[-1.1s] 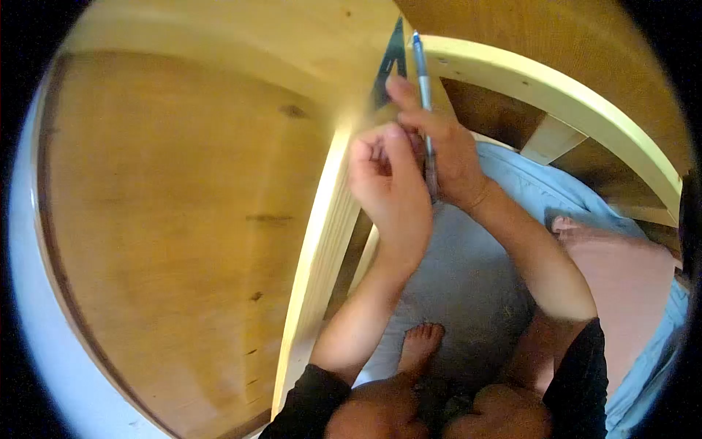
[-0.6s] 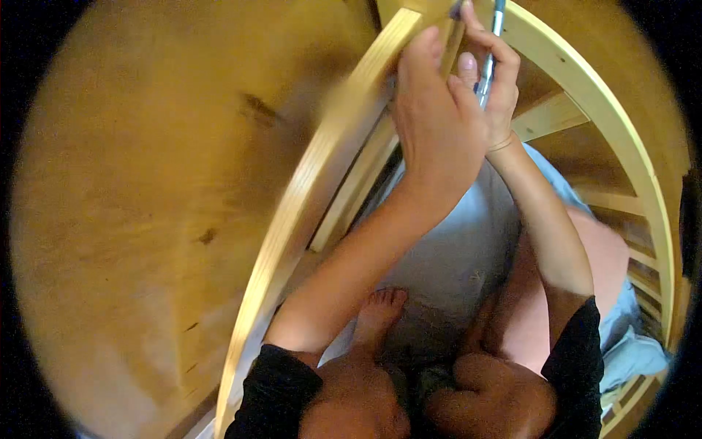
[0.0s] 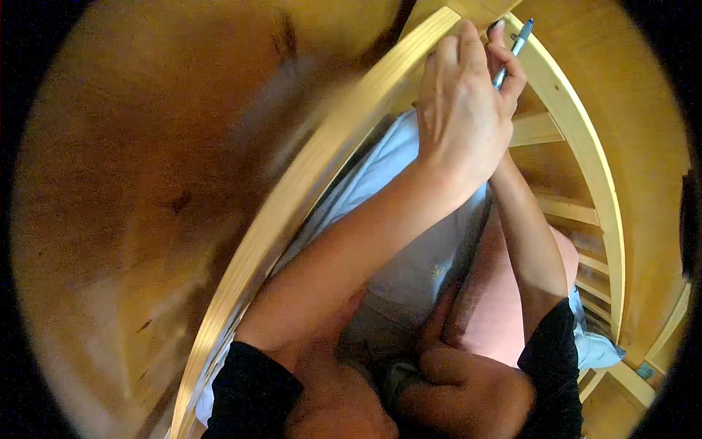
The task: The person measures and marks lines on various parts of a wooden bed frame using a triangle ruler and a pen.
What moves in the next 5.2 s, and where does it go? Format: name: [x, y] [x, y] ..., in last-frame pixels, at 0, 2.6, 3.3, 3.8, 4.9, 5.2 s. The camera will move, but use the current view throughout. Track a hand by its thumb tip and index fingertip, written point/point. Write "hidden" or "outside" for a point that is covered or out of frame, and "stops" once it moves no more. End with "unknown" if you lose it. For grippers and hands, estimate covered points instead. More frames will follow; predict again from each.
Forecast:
dark triangle ruler: [493, 29] [498, 24] [498, 22] [504, 23] [477, 18] [473, 18]
blue and silver pen: [512, 55] hidden hidden hidden [556, 96] [557, 94]
left hand: [499, 67]/[459, 21] [519, 82]/[539, 40] [516, 81]/[538, 38] [526, 89]/[540, 37] [497, 73]/[510, 42] [495, 72]/[504, 44]

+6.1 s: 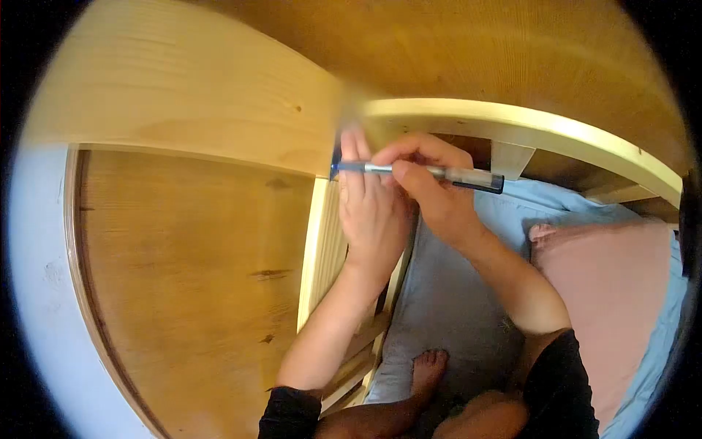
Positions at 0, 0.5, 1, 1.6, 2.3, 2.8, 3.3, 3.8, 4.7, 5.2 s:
dark triangle ruler: [336, 158] [335, 158] [356, 130] [353, 169] [349, 189] [333, 195] [322, 169] [355, 194] [330, 160] [335, 159]
blue and silver pen: [420, 172] [418, 176] [381, 120] [397, 159] [423, 178] [366, 235] [346, 197] [383, 212] [382, 176] [388, 172]
left hand: [400, 171]/[384, 141] [401, 173]/[386, 144] [386, 170]/[379, 160] [388, 199]/[380, 173] [395, 222]/[355, 194] [339, 189]/[355, 181] [340, 170]/[351, 167] [354, 195]/[357, 186] [406, 209]/[332, 186] [403, 210]/[333, 188]
right hand: [396, 163]/[383, 159] [396, 171]/[383, 165] [353, 128]/[355, 110] [376, 147]/[378, 142] [381, 182]/[385, 171] [331, 203]/[335, 213] [328, 176]/[321, 188] [364, 205]/[365, 204] [350, 172]/[363, 171] [353, 173]/[365, 174]

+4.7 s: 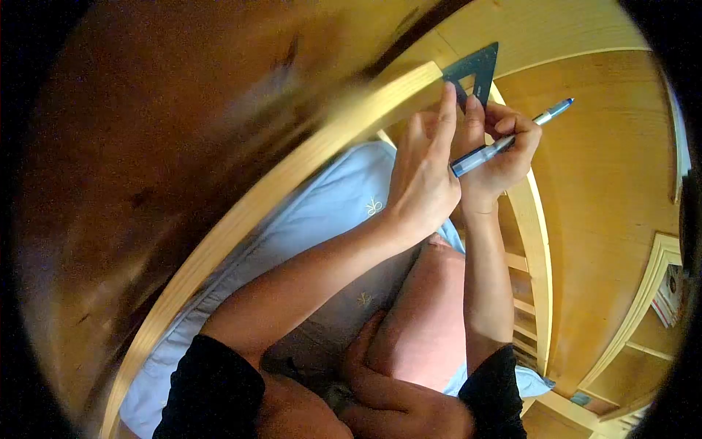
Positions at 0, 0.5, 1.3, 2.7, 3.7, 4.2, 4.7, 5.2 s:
dark triangle ruler: [474, 75] [479, 80] [478, 78] [476, 79] [477, 79] [477, 79] [466, 96] [511, 97]
blue and silver pen: [511, 138] [518, 142] [515, 141] [513, 142] [513, 142] [512, 143] [524, 158] [540, 141]
left hand: [449, 156]/[441, 81] [449, 154]/[439, 83] [449, 159]/[445, 84] [444, 161]/[446, 88] [443, 161]/[445, 90] [442, 161]/[445, 91] [421, 136]/[417, 98] [481, 83]/[505, 19]
right hand: [471, 97]/[496, 116] [468, 99]/[494, 118] [475, 101]/[502, 122] [474, 101]/[499, 123] [474, 101]/[498, 122] [473, 102]/[498, 125] [478, 117]/[506, 145] [523, 133]/[542, 143]

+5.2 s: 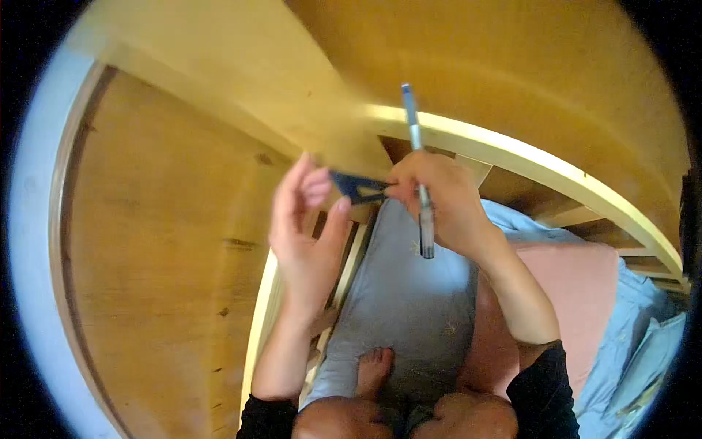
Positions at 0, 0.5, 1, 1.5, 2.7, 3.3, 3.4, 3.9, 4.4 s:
dark triangle ruler: [358, 188] [342, 106] [356, 86] [355, 93] [348, 121] [354, 119] [350, 128] [352, 106] [350, 88]
blue and silver pen: [419, 170] [458, 160] [388, 228] [379, 235] [376, 243] [376, 244] [381, 242] [368, 223] [360, 193]
left hand: [342, 197]/[317, 157] [307, 114]/[322, 97] [338, 73]/[345, 57] [349, 86]/[360, 80] [327, 124]/[355, 102] [333, 123]/[364, 100] [327, 135]/[359, 108] [329, 107]/[361, 80] [340, 85]/[350, 64]
right hand: [399, 182]/[415, 175] [419, 166]/[431, 159] [378, 238]/[395, 237] [375, 247]/[390, 244] [371, 262]/[387, 253] [368, 266]/[384, 260] [369, 260]/[387, 255] [371, 207]/[377, 157] [350, 191]/[359, 131]

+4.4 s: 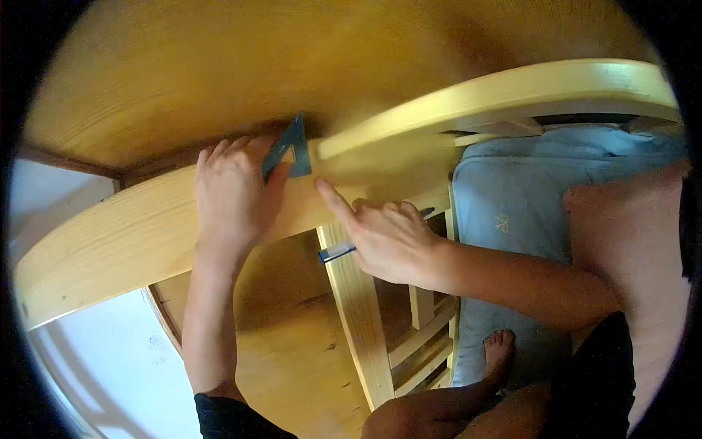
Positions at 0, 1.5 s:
dark triangle ruler: [291, 153] [311, 119]
left hand: [278, 161]/[272, 133] [286, 129]/[286, 124]
right hand: [363, 238]/[337, 175] [378, 241]/[348, 184]

